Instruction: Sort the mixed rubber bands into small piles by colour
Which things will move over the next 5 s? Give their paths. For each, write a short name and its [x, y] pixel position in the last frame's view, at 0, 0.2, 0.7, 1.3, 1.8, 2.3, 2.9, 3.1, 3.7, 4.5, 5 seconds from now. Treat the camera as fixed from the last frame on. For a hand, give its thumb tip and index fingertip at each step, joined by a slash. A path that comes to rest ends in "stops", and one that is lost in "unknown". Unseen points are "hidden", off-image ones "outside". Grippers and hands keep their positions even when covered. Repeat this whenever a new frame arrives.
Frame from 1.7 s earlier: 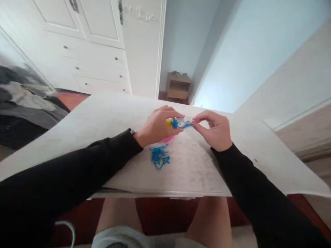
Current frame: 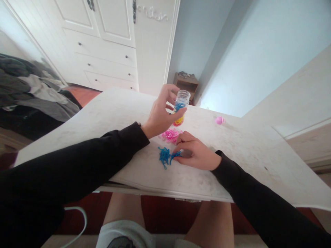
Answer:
small clear jar: [180, 107] [179, 106] [179, 111] [181, 123] [183, 128] [182, 128] [184, 125] [184, 126] [185, 122] [182, 112] [183, 118]
bunch of blue rubber bands: [176, 154] [178, 155] [195, 134] [197, 124] [195, 129] [192, 129] [192, 127] [193, 127] [192, 125] hidden hidden
few blue rubber bands: hidden hidden hidden [203, 146] [203, 146] [203, 146] [203, 146] [203, 146] [203, 146] [202, 146] [200, 137]
left hand: [182, 109]/[181, 90] [180, 108]/[179, 90] [180, 117]/[181, 96] [181, 125]/[188, 121] [182, 130]/[190, 126] [183, 130]/[190, 126] [184, 127]/[192, 123] [184, 128]/[192, 123] [186, 126]/[192, 118] [185, 114]/[180, 105] [184, 123]/[188, 115]
right hand: [173, 159]/[173, 157] [176, 157]/[177, 156] [190, 137]/[193, 137] [196, 125]/[197, 125] [193, 128]/[193, 130] [193, 128]/[196, 131] [198, 126]/[199, 127] [197, 127]/[199, 127] [204, 123]/[205, 123] [204, 152]/[202, 145] [201, 137]/[203, 139]

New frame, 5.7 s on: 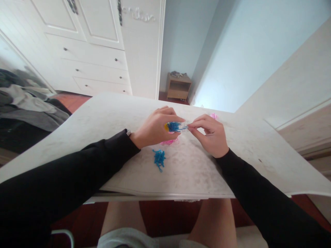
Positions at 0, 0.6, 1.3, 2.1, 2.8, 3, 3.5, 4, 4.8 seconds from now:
small clear jar: [176, 127] [170, 109] [168, 111] [166, 115] [168, 123] [168, 124] [168, 126] [167, 114] [169, 115]
bunch of blue rubber bands: [159, 158] [159, 158] [158, 158] [178, 136] [185, 123] [184, 124] [177, 126] hidden hidden
bunch of blue rubber bands: hidden hidden hidden [160, 157] [160, 157] [160, 157] [160, 157] [160, 157] [166, 154]
left hand: [176, 129]/[185, 124] [175, 109]/[170, 99] [172, 112]/[169, 102] [168, 120]/[171, 112] [170, 128]/[178, 120] [171, 129]/[178, 121] [172, 131]/[180, 122] [172, 117]/[170, 106] [172, 120]/[171, 107]
right hand: [190, 127]/[187, 128] [190, 130]/[188, 129] [158, 164]/[153, 157] [174, 141]/[178, 136] [182, 124]/[181, 125] [183, 124]/[181, 125] [182, 125]/[179, 129] [187, 127]/[187, 129] [172, 155]/[168, 152]

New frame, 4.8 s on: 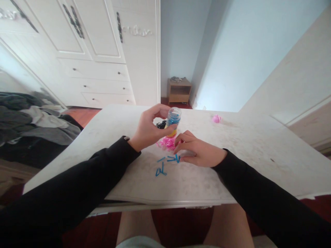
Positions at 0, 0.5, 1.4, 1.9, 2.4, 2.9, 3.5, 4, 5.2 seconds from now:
small clear jar: [173, 122] [175, 123] [174, 119] [175, 120] [175, 120] [175, 121] [175, 121] [172, 121] [175, 129]
bunch of blue rubber bands: [173, 160] [169, 160] [162, 168] [163, 167] [160, 163] [158, 170] [159, 170] [185, 133] [181, 128]
left hand: [176, 126]/[174, 114] [177, 128]/[174, 115] [176, 126]/[175, 114] [176, 127]/[175, 114] [177, 126]/[176, 114] [179, 128]/[175, 116] [178, 128]/[176, 116] [174, 126]/[178, 115] [179, 133]/[183, 122]
right hand: [179, 160]/[175, 158] [173, 161]/[172, 159] [165, 167]/[164, 170] [166, 162]/[166, 167] [163, 159]/[161, 163] [162, 168]/[162, 173] [159, 171]/[158, 173] [183, 134]/[181, 134] [192, 127]/[186, 132]

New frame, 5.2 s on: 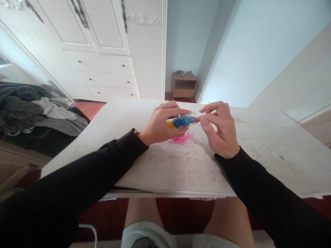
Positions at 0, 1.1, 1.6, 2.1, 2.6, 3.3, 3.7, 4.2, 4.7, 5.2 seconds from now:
small clear jar: [182, 122] [182, 127] [183, 126] [184, 127] [180, 126] [168, 109] [167, 110] [169, 111] [172, 119] [173, 123]
bunch of pink rubber bands: hidden hidden hidden hidden hidden [177, 136] [180, 132] [187, 125] [191, 121] [186, 122]
left hand: [186, 126]/[191, 115] [188, 132]/[195, 121] [189, 132]/[195, 121] [190, 134]/[197, 123] [188, 131]/[193, 119] [172, 105]/[168, 97] [171, 107]/[168, 98] [172, 115]/[176, 106] [174, 124]/[182, 114] [176, 127]/[185, 119]
right hand: [201, 119]/[194, 125] [194, 127]/[187, 128] [191, 130]/[183, 132] [187, 132]/[180, 133] [194, 129]/[188, 128] [177, 141]/[174, 134] [179, 133]/[179, 132] [183, 127]/[187, 123] [189, 120]/[193, 117] [185, 123]/[185, 126]

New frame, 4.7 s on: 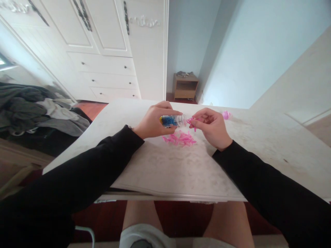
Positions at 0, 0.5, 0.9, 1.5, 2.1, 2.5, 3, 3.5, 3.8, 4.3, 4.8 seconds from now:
small clear jar: [173, 121] [174, 125] [173, 123] [174, 125] [174, 126] [174, 125] [176, 128] [173, 126] [174, 126] [174, 120] [175, 121]
bunch of pink rubber bands: [192, 123] [186, 124] [184, 124] [185, 126] [183, 127] [182, 127] [178, 129] [177, 125] [176, 126] [174, 120] [175, 121]
left hand: [174, 125]/[183, 116] [176, 129]/[185, 121] [175, 128]/[184, 117] [177, 130]/[186, 121] [178, 130]/[186, 122] [177, 129]/[186, 121] [181, 133]/[187, 124] [179, 129]/[187, 120] [180, 131]/[187, 120] [176, 123]/[181, 113] [177, 124]/[182, 115]
right hand: [189, 122]/[194, 119] [186, 125]/[186, 128] [189, 125]/[187, 126] [188, 125]/[189, 126] [186, 126]/[188, 124] [193, 126]/[188, 126] [181, 133]/[174, 132] [185, 128]/[179, 129] [184, 130]/[178, 128] [188, 146]/[184, 133] [188, 136]/[187, 136]

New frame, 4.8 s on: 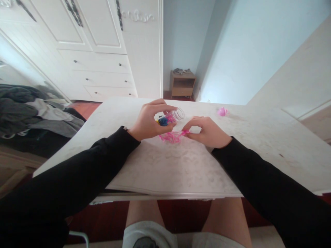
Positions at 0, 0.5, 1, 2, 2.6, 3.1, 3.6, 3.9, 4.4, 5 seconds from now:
small clear jar: [170, 118] [171, 121] [172, 125] [171, 126] [175, 130] [172, 126] [173, 128] [173, 117] stops
bunch of pink rubber bands: [185, 132] [190, 120] [187, 124] [180, 126] [172, 130] [176, 126] [175, 127] [173, 118] stops
left hand: [173, 121]/[178, 112] [173, 124]/[180, 116] [175, 129]/[183, 120] [176, 129]/[184, 121] [180, 135]/[185, 125] [179, 130]/[184, 118] [180, 132]/[185, 120] [175, 121]/[179, 112] [176, 121]/[179, 114] [175, 123]/[179, 116]
right hand: [185, 134]/[183, 134] [186, 121]/[188, 119] [184, 125]/[187, 126] [186, 126]/[182, 128] [177, 138]/[171, 134] [190, 123]/[182, 125] [188, 126]/[182, 128] [193, 126]/[193, 124] [190, 142]/[185, 136] [194, 136]/[188, 137]

